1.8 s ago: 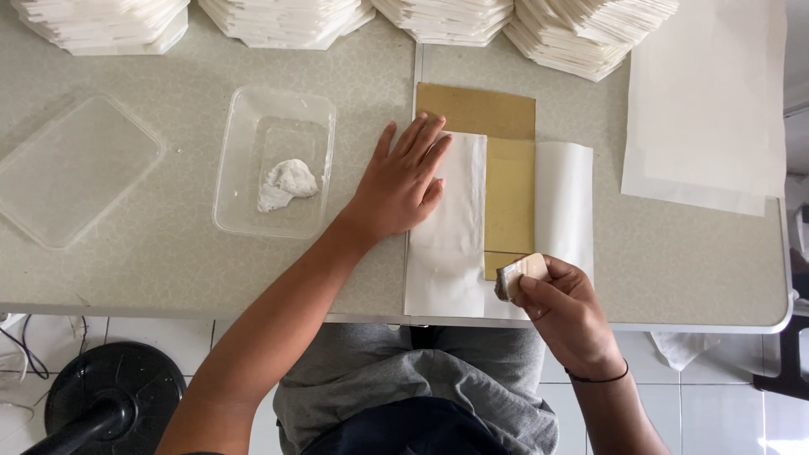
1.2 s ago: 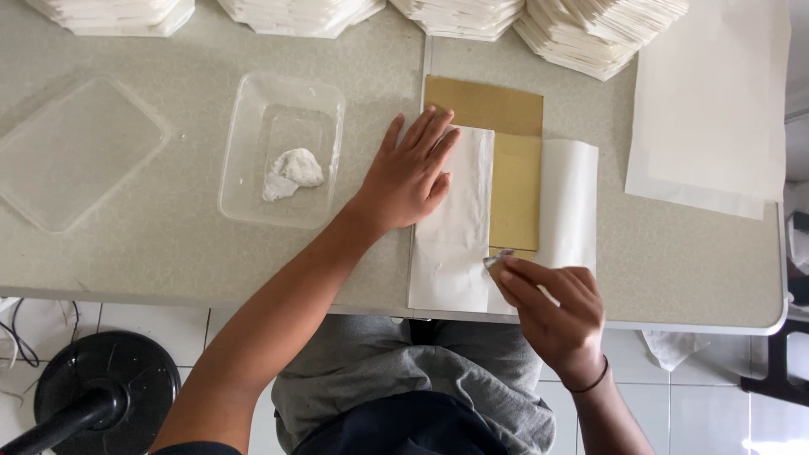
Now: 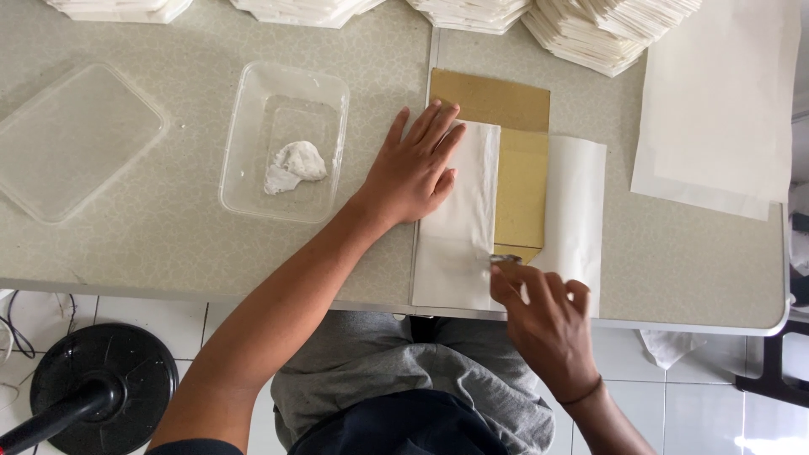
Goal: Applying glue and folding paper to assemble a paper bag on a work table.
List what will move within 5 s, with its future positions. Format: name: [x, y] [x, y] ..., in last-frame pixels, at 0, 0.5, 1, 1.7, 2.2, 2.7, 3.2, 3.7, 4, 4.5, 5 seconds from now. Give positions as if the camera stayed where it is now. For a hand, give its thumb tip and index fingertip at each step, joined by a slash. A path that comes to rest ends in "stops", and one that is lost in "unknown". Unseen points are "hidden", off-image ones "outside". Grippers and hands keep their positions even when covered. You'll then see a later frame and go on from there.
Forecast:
small cardboard glue spreader: [504, 262] [487, 238] [476, 277] [478, 301] [532, 284] [511, 264] [280, 170] [273, 127] [270, 144] [266, 180] [275, 165]
white paper bag sheet: [477, 219] [478, 211] [478, 216] [479, 217] [479, 218] [477, 220] [483, 234] [462, 243] [457, 247] [473, 250] [472, 238]
clear plastic glue tub: [286, 142] [286, 142] [286, 142] [286, 142] [286, 142] [286, 142] [287, 155] [301, 142] [304, 143] [290, 154] [278, 161]
left hand: [453, 171]/[460, 128] [450, 172]/[464, 129] [453, 171]/[462, 127] [453, 170]/[463, 128] [453, 169]/[462, 128] [455, 172]/[462, 128] [473, 183]/[474, 135] [452, 142]/[456, 139] [454, 142]/[462, 129] [469, 150]/[466, 133] [455, 172]/[458, 139]
right hand: [524, 282]/[496, 278] [490, 250]/[484, 242] [491, 288]/[472, 287] [525, 315]/[479, 306] [538, 287]/[533, 260] [522, 268]/[534, 242] [287, 169]/[267, 158] [282, 134]/[266, 112] [283, 149]/[267, 133] [270, 179]/[261, 174] [275, 174]/[254, 155]

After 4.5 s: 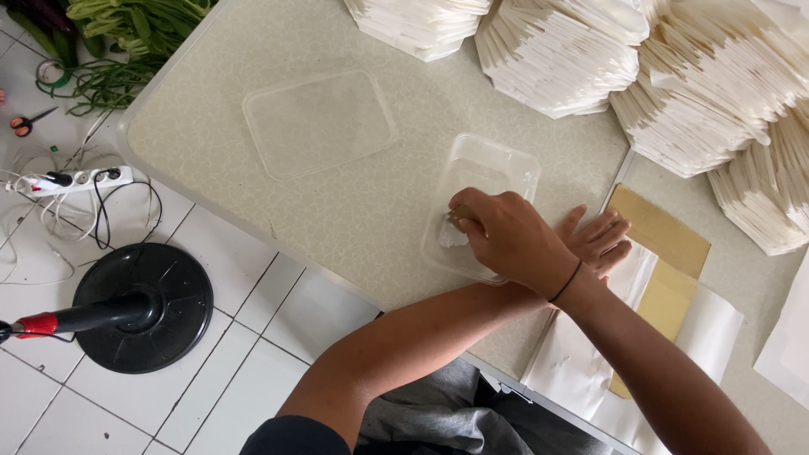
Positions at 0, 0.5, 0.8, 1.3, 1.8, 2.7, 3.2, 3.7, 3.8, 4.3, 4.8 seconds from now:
small cardboard glue spreader: [456, 220] [497, 222] [581, 277] [659, 393] [642, 424] [639, 426] [632, 422] [636, 427] [648, 437] [636, 448] [657, 430]
white paper bag sheet: [582, 354] [589, 344] [576, 354] [616, 325] [617, 334] stops
left hand: [615, 262]/[622, 249] [597, 278]/[613, 250] [578, 276]/[614, 239] [616, 275]/[641, 236] [613, 290]/[635, 248] stops
right hand: [463, 222]/[453, 213] [496, 229]/[479, 205] [588, 280]/[578, 244] [688, 421]/[676, 404] [634, 429]/[640, 413] [613, 416]/[632, 416] [615, 407]/[623, 407] [617, 406]/[626, 413] [627, 413]/[637, 421] [613, 424]/[624, 431] [663, 441]/[660, 411]

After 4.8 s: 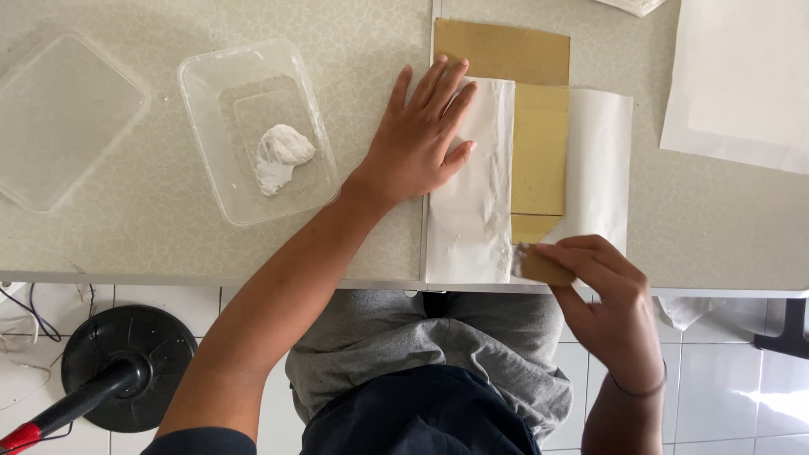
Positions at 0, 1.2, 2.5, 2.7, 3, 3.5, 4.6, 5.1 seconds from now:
small cardboard glue spreader: [542, 265] [496, 280] [498, 254] [512, 280] [535, 256] [492, 245] [545, 203] [257, 154]
white paper bag sheet: [492, 187] [494, 187] [493, 186] [493, 185] [492, 179] [490, 177] [486, 180] [485, 149]
left hand: [471, 143]/[472, 88] [475, 143]/[475, 87] [473, 145]/[473, 87] [475, 143]/[473, 87] [469, 131]/[471, 79] [464, 123]/[468, 76] [466, 120]/[468, 68] [459, 125]/[464, 77]
right hand: [553, 272]/[537, 246] [537, 301]/[496, 284] [517, 260]/[502, 254] [518, 290]/[510, 278] [544, 262]/[529, 251] [509, 250]/[494, 248] [554, 218]/[528, 190] [290, 131]/[277, 144]

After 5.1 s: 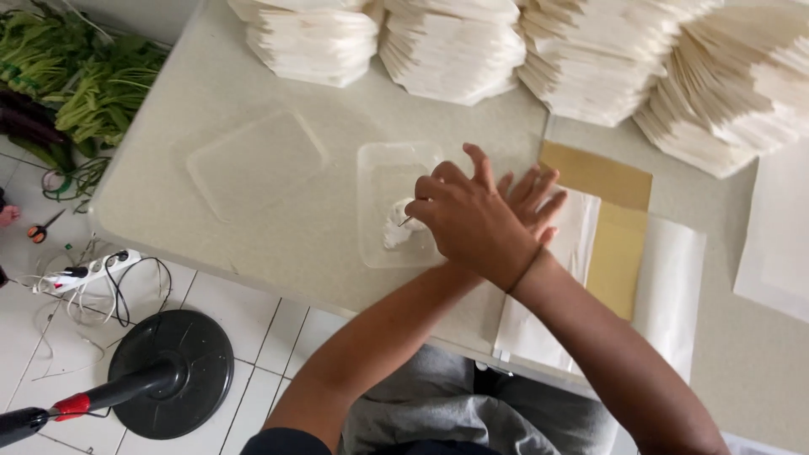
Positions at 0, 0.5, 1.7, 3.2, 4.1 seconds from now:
small cardboard glue spreader: [410, 219] [422, 222] [413, 205] [419, 233] [419, 233]
white paper bag sheet: [566, 259] [550, 331] [567, 272] [564, 291] [579, 293]
right hand: [434, 208]/[421, 215] [475, 234]/[462, 220] [432, 197]/[432, 206] [717, 396]/[743, 388] [660, 346]/[660, 339]

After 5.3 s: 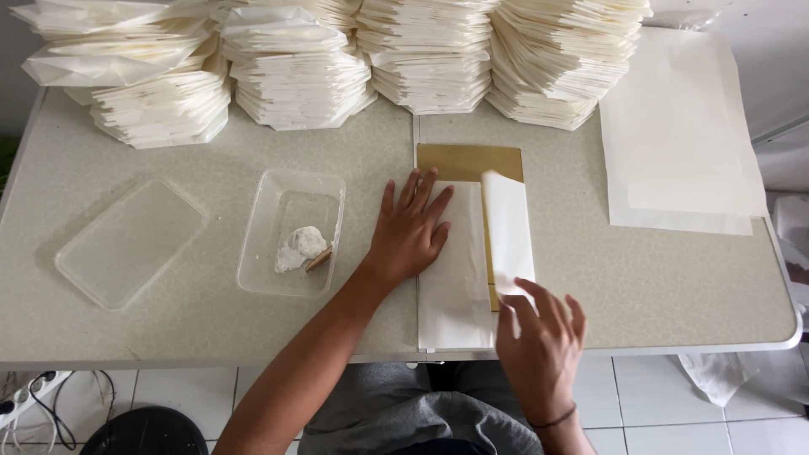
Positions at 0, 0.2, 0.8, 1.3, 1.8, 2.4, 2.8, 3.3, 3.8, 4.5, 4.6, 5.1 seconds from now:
left hand: [447, 224]/[449, 190] [448, 224]/[449, 190] [447, 223]/[448, 188] [446, 222]/[450, 189] [447, 222]/[451, 189] [449, 226]/[454, 192] [450, 225]/[454, 193] [456, 229]/[461, 194] [464, 235]/[469, 196] stops
right hand: [507, 304]/[506, 301] [497, 305]/[494, 305] [494, 305]/[489, 308] [496, 306]/[488, 311] [520, 294]/[508, 281] [520, 198]/[525, 164] [503, 212]/[515, 173] [507, 182]/[519, 151] [498, 184]/[511, 151] [475, 216]/[497, 175] [474, 227]/[496, 185] [473, 290]/[490, 232]

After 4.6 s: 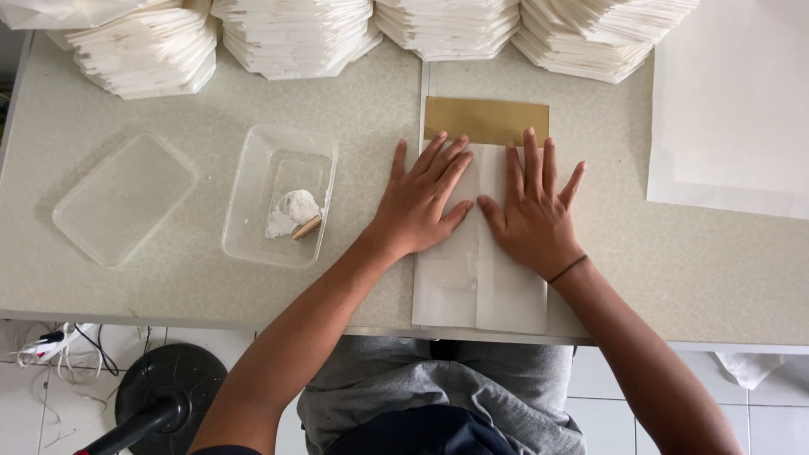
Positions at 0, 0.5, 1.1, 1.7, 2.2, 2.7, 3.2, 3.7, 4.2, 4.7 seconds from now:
left hand: [469, 206]/[470, 158] [469, 207]/[470, 157] [468, 207]/[470, 158] [471, 204]/[470, 153] [471, 206]/[470, 155] [468, 207]/[470, 154] [468, 202]/[467, 148] [477, 243]/[475, 187] [477, 313]/[476, 249] [459, 317]/[469, 263]
right hand: [479, 197]/[509, 149] [471, 268]/[496, 204] [472, 328]/[488, 260] [511, 121]/[547, 67] [482, 261]/[511, 184] [466, 355]/[479, 271] [490, 182]/[520, 129] [487, 172]/[516, 125] stops

